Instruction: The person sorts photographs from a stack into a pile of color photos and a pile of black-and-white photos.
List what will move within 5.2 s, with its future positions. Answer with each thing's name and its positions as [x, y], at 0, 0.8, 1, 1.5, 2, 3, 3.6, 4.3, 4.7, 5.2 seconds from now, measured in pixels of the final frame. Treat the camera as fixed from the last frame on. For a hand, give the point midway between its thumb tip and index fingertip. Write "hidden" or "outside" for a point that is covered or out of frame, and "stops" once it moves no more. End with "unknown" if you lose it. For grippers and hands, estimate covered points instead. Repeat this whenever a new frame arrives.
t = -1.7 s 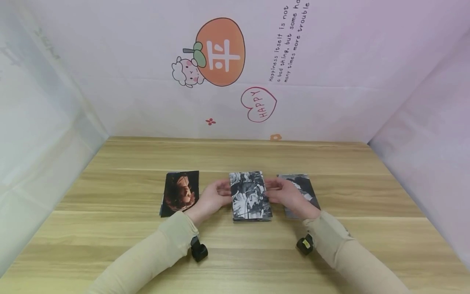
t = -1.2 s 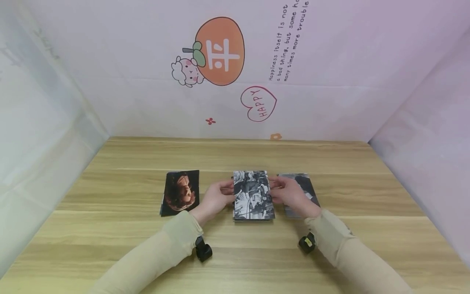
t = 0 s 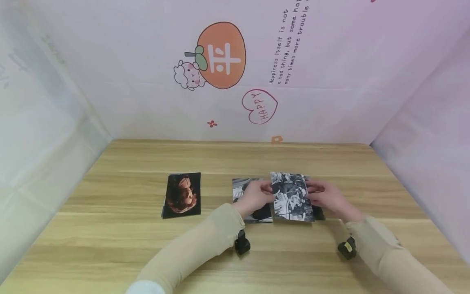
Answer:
black-and-white crowd photo: [292, 196] [301, 196] stops
left hand: [278, 190] [289, 190] [287, 192] [286, 189] [286, 192] [272, 180] [259, 183] [237, 189] [235, 193] [236, 194]
right hand: [311, 190] [320, 190] [320, 189] [318, 190] [318, 191] [309, 185] [288, 185] [273, 192] stops

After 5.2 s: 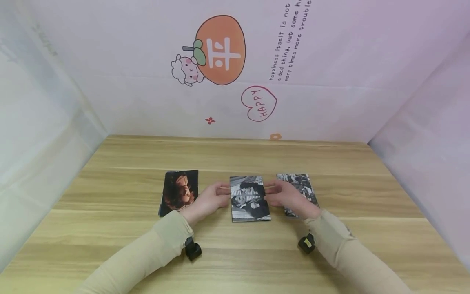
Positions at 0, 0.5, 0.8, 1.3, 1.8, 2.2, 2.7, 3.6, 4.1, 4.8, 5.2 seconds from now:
black-and-white photo of people by blinds: [250, 198] [252, 194] [254, 193] [259, 191] [272, 189] [287, 190] [297, 191] [301, 194] stops
left hand: [235, 192] [238, 189] [240, 189] [245, 187] [259, 185] [275, 186] [283, 186] [285, 191] [285, 192] [282, 187] [273, 184]
right hand: [269, 192] [274, 187] [275, 186] [280, 183] [293, 183] [306, 184] [315, 184] [317, 189] [316, 190] [318, 185] [306, 185]

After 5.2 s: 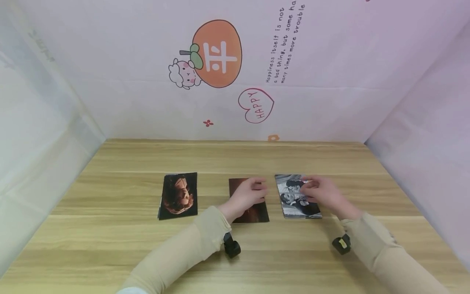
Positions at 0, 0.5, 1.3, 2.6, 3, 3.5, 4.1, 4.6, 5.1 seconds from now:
dark reddish-brown color photo: [248, 200] [248, 200] [248, 200] [249, 199] [243, 196] [226, 194] [203, 191] [185, 189] [179, 191]
left hand: [272, 185] [255, 187] [233, 188] [235, 192] [230, 190] [213, 186] [191, 185] [173, 187] [168, 189]
right hand: [304, 185] [287, 185] [271, 188] [267, 191] [265, 187] [250, 185] [226, 182] [206, 179] [200, 180]

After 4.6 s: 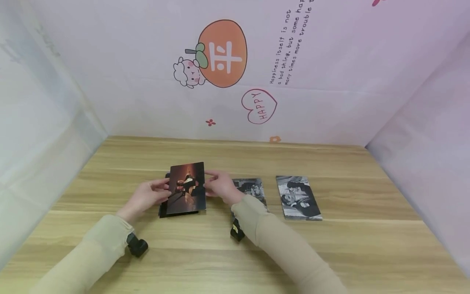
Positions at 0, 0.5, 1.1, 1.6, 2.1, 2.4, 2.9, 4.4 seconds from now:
left hand: [175, 186] [169, 187] [168, 190] [169, 190] [170, 186] [179, 179] [198, 176] [235, 190]
right hand: [208, 178] [202, 180] [202, 183] [201, 184] [206, 179] [212, 172] [224, 174] [272, 190]

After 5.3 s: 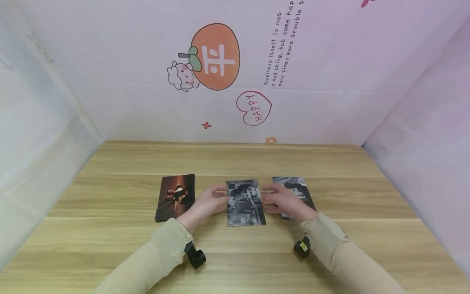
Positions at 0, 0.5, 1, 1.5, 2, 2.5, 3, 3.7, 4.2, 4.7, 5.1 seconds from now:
gray black-and-white scene photo: [245, 203] [245, 199] [255, 206] [255, 206] [253, 207] [253, 203] [252, 201] [266, 194] [287, 195] [293, 197] [295, 197]
left hand: [233, 194] [231, 191] [237, 196] [237, 197] [239, 197] [238, 194] [238, 198] [254, 192] [273, 192] [281, 194] [282, 195]
right hand: [267, 193] [267, 190] [265, 191] [270, 192] [271, 195] [274, 191] [273, 190] [287, 186] [303, 186] [308, 189] [311, 191]

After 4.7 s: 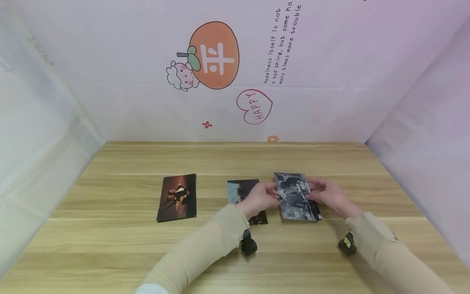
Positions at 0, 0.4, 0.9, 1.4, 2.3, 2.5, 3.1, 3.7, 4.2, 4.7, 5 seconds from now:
left hand: [283, 193] [284, 194] [284, 194] [282, 194] [256, 187] [250, 187] [235, 189] [230, 191] stops
right hand: [310, 188] [313, 190] [313, 190] [312, 188] [290, 185] [284, 186] [270, 191] [265, 194] [263, 194] [265, 191] [264, 191]

